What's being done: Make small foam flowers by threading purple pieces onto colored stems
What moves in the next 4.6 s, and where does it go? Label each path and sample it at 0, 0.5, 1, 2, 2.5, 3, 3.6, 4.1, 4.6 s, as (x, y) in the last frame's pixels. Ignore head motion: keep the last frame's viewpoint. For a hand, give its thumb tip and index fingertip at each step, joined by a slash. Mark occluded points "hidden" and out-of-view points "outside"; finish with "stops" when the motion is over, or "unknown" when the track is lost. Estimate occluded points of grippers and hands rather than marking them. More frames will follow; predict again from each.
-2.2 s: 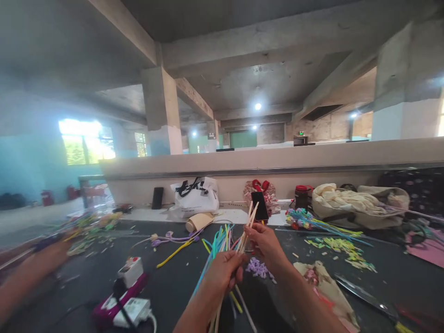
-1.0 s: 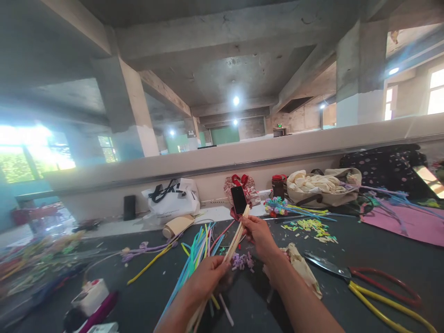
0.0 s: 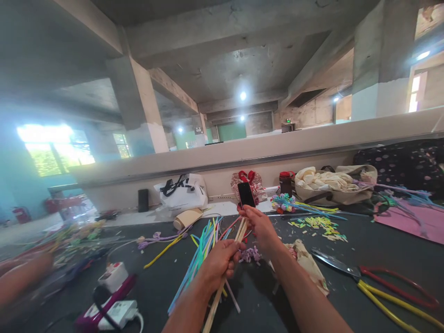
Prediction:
bunch of cream stems: (223, 276) (230, 273) (236, 274) (225, 277) (231, 275) (230, 283) (230, 285) (224, 283) (222, 297)
cream fuzzy stem: hidden hidden hidden hidden hidden (249, 241) (247, 244) (239, 287) (230, 294)
left hand: (243, 241)/(245, 249) (244, 240)/(250, 249) (224, 271)/(222, 281) (241, 237)/(241, 244) (246, 241)/(244, 254) (245, 242)/(244, 248) (247, 246)/(246, 250) (235, 242)/(234, 239) (249, 245)/(250, 249)
right hand: (247, 211)/(243, 210) (245, 219)/(242, 220) (250, 217)/(249, 218) (241, 235)/(238, 239) (252, 242)/(251, 245) (254, 240)/(254, 246) (257, 241)/(257, 245) (262, 246)/(264, 251) (255, 241)/(256, 246)

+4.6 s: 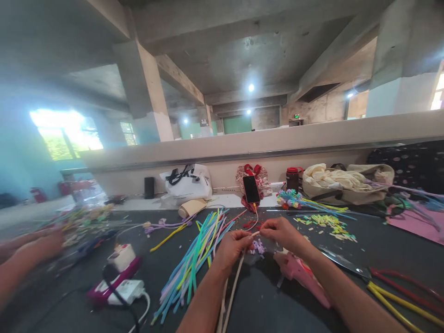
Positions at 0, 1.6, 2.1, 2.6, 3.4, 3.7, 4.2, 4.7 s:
bunch of cream stems: (226, 285) hidden (228, 296) (224, 306) (225, 297) (225, 295) (225, 296) hidden
right hand: (261, 234)/(261, 239) (257, 243)/(250, 249) (253, 241)/(250, 241) (253, 240)/(250, 239) (256, 246)/(258, 247) (258, 239)/(258, 244) (256, 239)/(257, 241) (255, 239)/(251, 242)

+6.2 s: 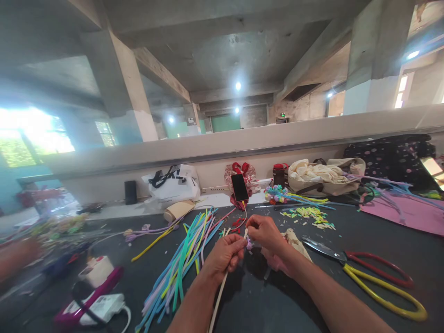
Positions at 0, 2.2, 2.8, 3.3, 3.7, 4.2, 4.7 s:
cream fuzzy stem: (223, 285) (278, 272) (280, 273) (281, 271) (281, 272) (281, 271) (276, 273)
right hand: (252, 229)/(247, 232) (239, 232)/(243, 241) (238, 243)/(240, 249) (236, 243)/(239, 251) (238, 244)/(239, 252) (239, 240)/(240, 248) (241, 232)/(244, 241)

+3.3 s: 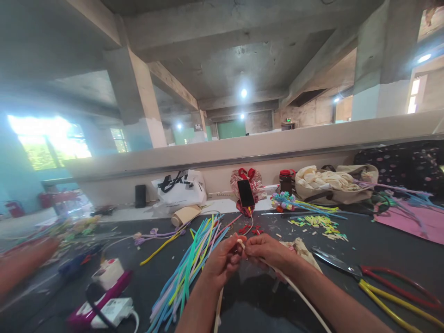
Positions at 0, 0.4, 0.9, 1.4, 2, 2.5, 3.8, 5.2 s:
cream fuzzy stem: (291, 283) (292, 285) (291, 283) (285, 285) (260, 291) (266, 295) (249, 294) (290, 292)
left hand: (237, 235)/(243, 240) (242, 240)/(243, 242) (239, 232)/(246, 237) (244, 238)/(245, 242) (249, 244)/(249, 251) (247, 246)/(248, 246) (249, 249)/(246, 253) (245, 243)/(240, 246)
right hand: (244, 250)/(247, 260) (246, 252)/(247, 261) (247, 248)/(248, 256) (249, 240)/(252, 250) (252, 243)/(249, 246) (248, 246)/(244, 249) (251, 246)/(246, 250) (249, 253)/(249, 256)

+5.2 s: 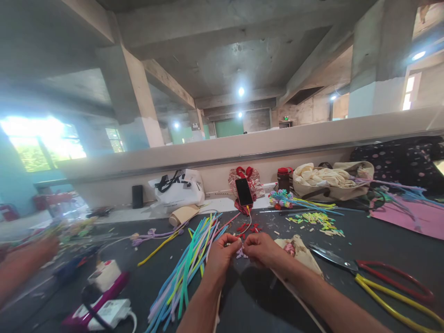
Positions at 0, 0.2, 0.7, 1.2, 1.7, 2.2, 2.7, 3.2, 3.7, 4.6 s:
cream fuzzy stem: (288, 289) (293, 290) (294, 287) (287, 287) (281, 284) (270, 280) (253, 281) (242, 286) (251, 283) (248, 289)
left hand: (243, 242)/(238, 244) (244, 246)/(240, 246) (239, 234)/(241, 235) (241, 239)/(239, 240) (236, 232)/(242, 235) (238, 234)/(240, 238) (246, 241)/(246, 253) (245, 243)/(243, 256) (247, 242)/(247, 248) (251, 250)/(247, 255)
right hand: (246, 251)/(247, 254) (251, 251)/(248, 254) (247, 245)/(247, 252) (242, 248)/(245, 254) (243, 244)/(247, 250) (243, 238)/(246, 247) (246, 239)/(242, 241) (245, 241)/(244, 248) (248, 232)/(245, 239) (248, 242)/(248, 250)

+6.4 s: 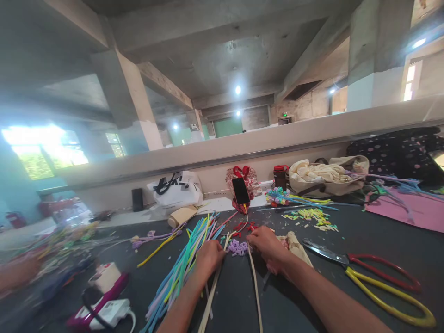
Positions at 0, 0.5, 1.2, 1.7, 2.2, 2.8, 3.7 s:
bunch of cream stems: (214, 287) (224, 236) stops
cream fuzzy stem: (255, 283) (254, 276) (250, 265) (246, 255) (244, 257) stops
cream fuzzy stem: hidden (224, 263) (240, 261) (231, 255) (225, 256) (224, 260) (222, 258)
left hand: (226, 253)/(225, 257) (232, 235)/(234, 235) (249, 242)/(250, 249) (243, 239)/(239, 247) (238, 238)/(235, 243) (240, 238)/(239, 242) (238, 236)/(236, 245)
right hand: (249, 239)/(253, 248) (249, 223)/(246, 227) (248, 230)/(247, 233) (247, 244)/(243, 245) (241, 244)/(242, 243) (238, 240)/(235, 244) (239, 243)/(234, 239)

